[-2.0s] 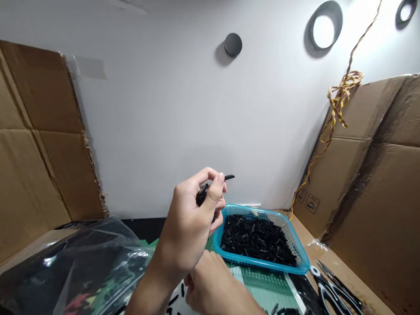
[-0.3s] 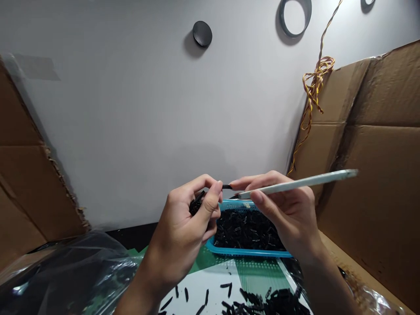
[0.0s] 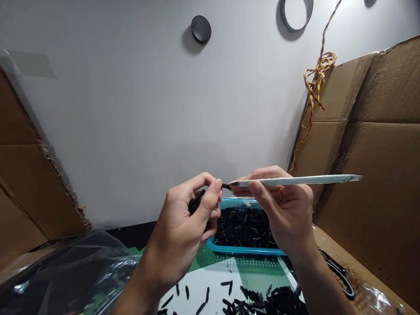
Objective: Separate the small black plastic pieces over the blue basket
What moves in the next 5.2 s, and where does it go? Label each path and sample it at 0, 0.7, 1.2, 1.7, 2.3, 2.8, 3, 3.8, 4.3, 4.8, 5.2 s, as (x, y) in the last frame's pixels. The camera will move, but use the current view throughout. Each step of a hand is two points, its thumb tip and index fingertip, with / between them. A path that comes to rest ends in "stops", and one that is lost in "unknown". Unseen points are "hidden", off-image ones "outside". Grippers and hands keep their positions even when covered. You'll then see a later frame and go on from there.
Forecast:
white-handled craft knife: (295, 181) (294, 182) (311, 210) (266, 257) (319, 215) (313, 210) (311, 214) (273, 250) (328, 230) (334, 224) (336, 241)
handful of small black plastic pieces: (196, 204) (197, 203) (200, 205) (199, 205) (196, 204) (195, 204) (198, 204) (217, 209) (195, 206) (204, 207) (209, 212)
small black plastic piece: (226, 186) (226, 188) (228, 189) (227, 187) (227, 184) (227, 185) (228, 183) (231, 175) (222, 172) (233, 172) (236, 171)
left hand: (227, 185)/(219, 209) (229, 181)/(220, 209) (231, 184)/(222, 211) (230, 180)/(222, 209) (226, 176)/(222, 204) (228, 180)/(223, 204) (230, 181)/(226, 201) (233, 185)/(243, 199) (220, 169)/(222, 195) (237, 173)/(240, 193) (241, 181)/(246, 192)
right hand: (248, 183)/(246, 183) (245, 185)/(241, 186) (239, 195)/(249, 208) (237, 207)/(228, 217) (242, 194)/(246, 194) (241, 192)/(244, 192) (240, 192)/(243, 191) (240, 203)/(236, 203) (252, 186)/(256, 191) (254, 185)/(257, 193) (251, 194)/(261, 200)

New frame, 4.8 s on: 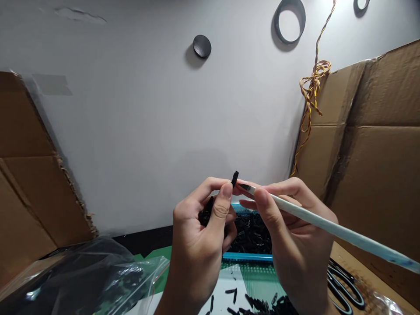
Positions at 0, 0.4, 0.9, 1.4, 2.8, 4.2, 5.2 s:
white-handled craft knife: (328, 227) (330, 243) (316, 249) (276, 258) (278, 256) (327, 241) (333, 204)
handful of small black plastic pieces: (208, 212) (213, 217) (217, 216) (222, 222) (222, 218) (214, 218) (211, 219)
left hand: (238, 180)/(242, 198) (242, 188)/(247, 197) (238, 192)/(247, 198) (234, 194)/(246, 201) (237, 194)/(247, 203) (240, 188)/(247, 202) (237, 183)/(243, 208)
right hand: (254, 191)/(257, 198) (252, 199)/(260, 205) (247, 199)/(253, 206) (245, 205)/(239, 211) (250, 209)/(240, 212) (249, 199)/(259, 202) (270, 179)/(272, 184)

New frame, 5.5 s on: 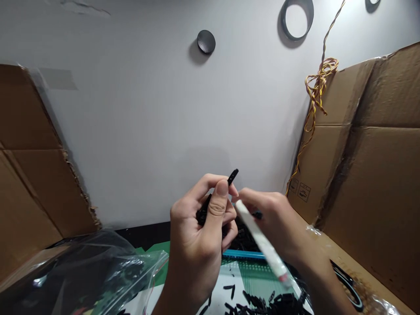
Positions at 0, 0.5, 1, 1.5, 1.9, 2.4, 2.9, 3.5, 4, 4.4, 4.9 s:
white-handled craft knife: (261, 242) hidden hidden hidden hidden hidden hidden hidden (208, 306) stops
handful of small black plastic pieces: (204, 213) (210, 214) (219, 219) (218, 219) (219, 218) (222, 220) (221, 219) (226, 218) (214, 215) (217, 219) (216, 214)
small black plastic piece: (232, 177) (241, 183) (253, 196) (252, 195) (251, 195) (254, 200) (253, 198) (258, 198) hidden hidden hidden
left hand: (230, 181)/(238, 203) (237, 188)/(240, 209) (248, 199)/(251, 223) (249, 198)/(253, 221) (255, 198)/(254, 218) (258, 202)/(258, 223) (257, 198)/(255, 224) (256, 199)/(255, 222) (239, 183)/(244, 197) (232, 174)/(236, 177) (239, 182)/(243, 187)
right hand: (241, 209)/(236, 216) (220, 272)/(217, 281) (255, 201)/(255, 192) (251, 204)/(257, 193) (252, 197)/(254, 195) (252, 202)/(258, 200) (253, 195)/(254, 198) (260, 187)/(260, 198) (248, 202)/(256, 200) (225, 226)/(224, 216) (233, 209)/(235, 211)

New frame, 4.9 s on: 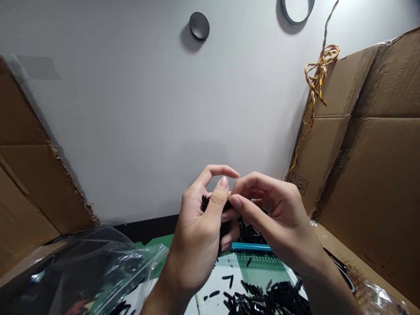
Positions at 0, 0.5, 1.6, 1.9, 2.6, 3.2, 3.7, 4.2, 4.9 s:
small black plastic piece: hidden (227, 202) (244, 186) (244, 186) (243, 183) (244, 184) (245, 184) hidden hidden
left hand: (234, 175)/(238, 180) (233, 176)/(236, 179) (251, 188)/(248, 205) (249, 190)/(248, 206) (243, 178)/(243, 203) (241, 178)/(240, 197) (238, 174)/(237, 187) (231, 171)/(228, 169) (237, 175)/(239, 202)
right hand: (228, 203)/(230, 205) (228, 206)/(229, 205) (242, 193)/(249, 189) (238, 191)/(246, 188) (247, 184)/(243, 184) (247, 187)/(245, 180) (249, 184)/(248, 185) (226, 199)/(223, 198) (238, 187)/(242, 185)

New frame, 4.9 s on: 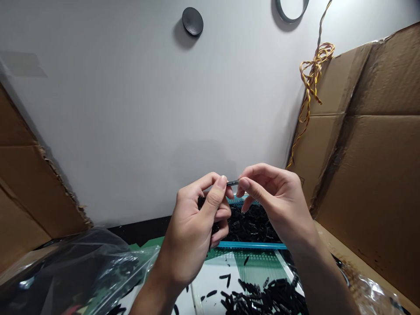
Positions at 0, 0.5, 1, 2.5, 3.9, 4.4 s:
handful of small black plastic pieces: (207, 210) (209, 210) (208, 209) (205, 217) (213, 223) (213, 222)
left hand: (232, 176)/(233, 202) (233, 178)/(229, 207) (237, 178)/(230, 205) (214, 169)/(221, 186) (227, 174)/(225, 199) (231, 178)/(227, 196)
right hand: (233, 187)/(237, 185) (234, 183)/(237, 189) (233, 183)/(234, 191) (230, 196)/(232, 197) (231, 197)/(232, 189) (233, 199)/(233, 187)

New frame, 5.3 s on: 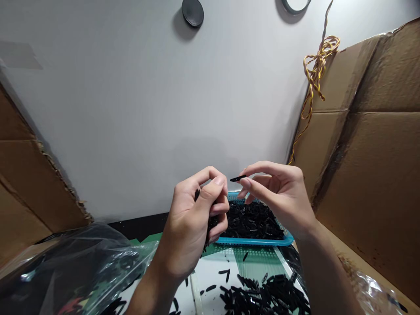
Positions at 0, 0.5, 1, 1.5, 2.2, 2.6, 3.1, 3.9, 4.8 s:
handful of small black plastic pieces: (211, 219) (209, 215) (210, 218) (210, 217) (208, 210) (208, 209) (208, 208) (207, 210) (210, 215)
small black plastic piece: hidden hidden (226, 185) (232, 181) (232, 181) (234, 179) (234, 180) hidden hidden
left hand: (229, 173)/(225, 200) (218, 164)/(228, 173) (219, 165)/(230, 170) (222, 168)/(231, 192) (234, 177)/(226, 204) (234, 179)/(229, 202) (235, 183)/(234, 199) (215, 165)/(218, 170) (224, 171)/(229, 189)
right hand: (240, 183)/(238, 179) (233, 187)/(225, 188) (233, 183)/(229, 188) (237, 182)/(236, 180) (230, 192)/(234, 184) (232, 190)/(236, 180) (233, 184)/(236, 180) (230, 178)/(224, 183) (236, 178)/(235, 180)

